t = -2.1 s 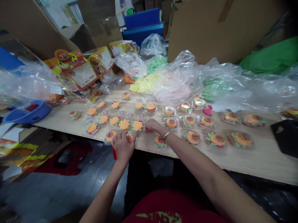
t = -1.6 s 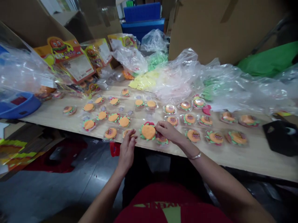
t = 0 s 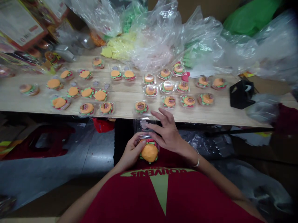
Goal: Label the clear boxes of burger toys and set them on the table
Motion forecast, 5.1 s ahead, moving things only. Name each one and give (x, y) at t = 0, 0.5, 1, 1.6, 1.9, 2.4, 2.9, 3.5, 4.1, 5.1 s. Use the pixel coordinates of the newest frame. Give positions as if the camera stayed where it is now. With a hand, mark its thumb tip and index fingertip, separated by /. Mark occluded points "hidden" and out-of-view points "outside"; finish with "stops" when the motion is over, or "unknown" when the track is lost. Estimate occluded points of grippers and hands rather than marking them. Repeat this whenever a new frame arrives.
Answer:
clear box with burger toy: (149, 149) (148, 149) (149, 149) (149, 149) (149, 142) (149, 147) (149, 143) (153, 149) (153, 149) (151, 140)
left hand: (147, 142)/(147, 136) (147, 141)/(148, 138) (148, 141)/(149, 139) (141, 136)/(147, 138) (142, 133)/(147, 135) (149, 142)/(148, 139) (148, 139)/(146, 137) (154, 144)/(153, 141) (145, 159)/(149, 143) (147, 134)/(148, 132)
right hand: (152, 132)/(147, 125) (149, 134)/(145, 133) (151, 136)/(149, 135) (180, 144)/(177, 148) (168, 152)/(167, 145) (151, 157)/(157, 153) (164, 147)/(160, 146) (160, 127)/(155, 124) (162, 166)/(156, 142) (159, 135)/(155, 132)

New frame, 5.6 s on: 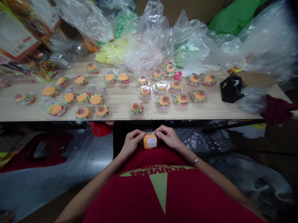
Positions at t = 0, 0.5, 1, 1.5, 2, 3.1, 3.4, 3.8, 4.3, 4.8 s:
clear box with burger toy: (150, 141) (144, 139) (147, 143) (146, 143) (151, 153) (147, 158) (148, 162) (148, 162) (146, 167) (146, 159)
left hand: (146, 134)/(146, 135) (145, 126)/(143, 131) (147, 134)/(147, 135) (142, 133)/(144, 133) (148, 142)/(148, 145) (143, 145)/(144, 150) (145, 148)/(145, 153) (148, 149)/(145, 155) (144, 153)/(144, 159) (144, 147)/(144, 150)
right hand: (157, 133)/(155, 134) (149, 131)/(150, 134) (151, 133)/(151, 135) (154, 134)/(156, 137) (149, 141)/(150, 143) (150, 146)/(150, 148) (149, 148)/(151, 152) (154, 150)/(152, 153) (150, 153)/(152, 157) (152, 147)/(148, 147)

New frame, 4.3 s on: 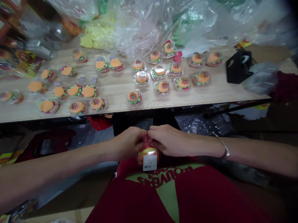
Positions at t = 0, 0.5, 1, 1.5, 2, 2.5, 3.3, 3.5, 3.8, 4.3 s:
clear box with burger toy: (149, 158) (148, 150) (151, 145) (148, 140) (149, 140) (152, 141) (157, 136) (162, 132) (163, 131) (165, 129)
left hand: (145, 144)/(145, 151) (145, 138)/(145, 141) (141, 150)/(141, 149) (137, 136)/(138, 136) (141, 134)/(143, 134) (148, 131)/(151, 134) (158, 124)/(155, 131) (163, 122)/(158, 129) unknown
right hand: (152, 143)/(154, 148) (153, 137)/(149, 138) (151, 144)/(150, 145) (158, 135)/(153, 130) (156, 133)/(154, 132) (160, 137)/(155, 133) (181, 110)/(178, 111) unknown

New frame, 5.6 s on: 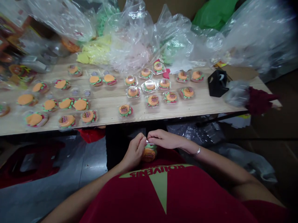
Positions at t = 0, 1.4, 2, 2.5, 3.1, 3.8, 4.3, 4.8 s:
clear box with burger toy: (149, 152) (145, 134) (129, 136) (137, 154) (139, 159) (128, 138) (112, 97) (112, 97)
left hand: (146, 137)/(144, 146) (136, 135)/(136, 136) (116, 133)/(118, 128) (126, 149)/(127, 149) (128, 154)/(131, 155) (116, 126)/(115, 130) unknown
right hand: (148, 140)/(151, 145) (152, 127)/(154, 131) (133, 132)/(133, 130) (130, 145)/(128, 147) (133, 150)/(133, 153) (135, 130)/(135, 132) (120, 95)/(116, 98) (106, 73)/(106, 75)

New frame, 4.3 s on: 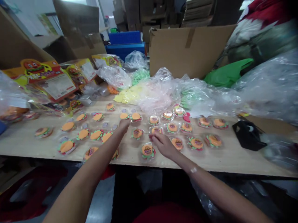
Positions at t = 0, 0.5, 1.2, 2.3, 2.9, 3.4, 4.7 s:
clear box with burger toy: (136, 117) (135, 115) (161, 209) (164, 217) (165, 221) (163, 215) (166, 219)
right hand: (151, 137)/(147, 139) (139, 114)/(138, 115) (164, 210)/(164, 186) (171, 222)/(166, 207) outside/(165, 218) (170, 218)/(165, 206) (176, 208)/(172, 207)

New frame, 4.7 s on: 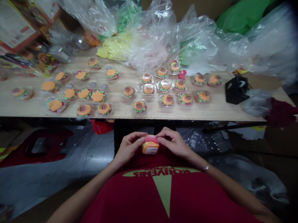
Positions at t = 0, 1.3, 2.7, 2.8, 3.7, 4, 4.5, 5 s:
clear box with burger toy: (150, 146) (147, 143) (155, 145) (155, 146) (152, 141) (155, 142) (158, 147) (149, 145)
left hand: (146, 138)/(148, 135) (147, 131)/(149, 131) (148, 137)/(148, 137) (149, 138)/(149, 139) (156, 142)/(152, 131) (150, 134)/(159, 136) (153, 143)/(152, 140) (148, 137)/(143, 136)
right hand: (158, 138)/(155, 139) (156, 136)/(155, 139) (156, 135)/(155, 137) (155, 136)/(154, 138) (159, 129)/(157, 131) (161, 130)/(156, 131) (154, 131)/(154, 133) (154, 138)/(154, 139)

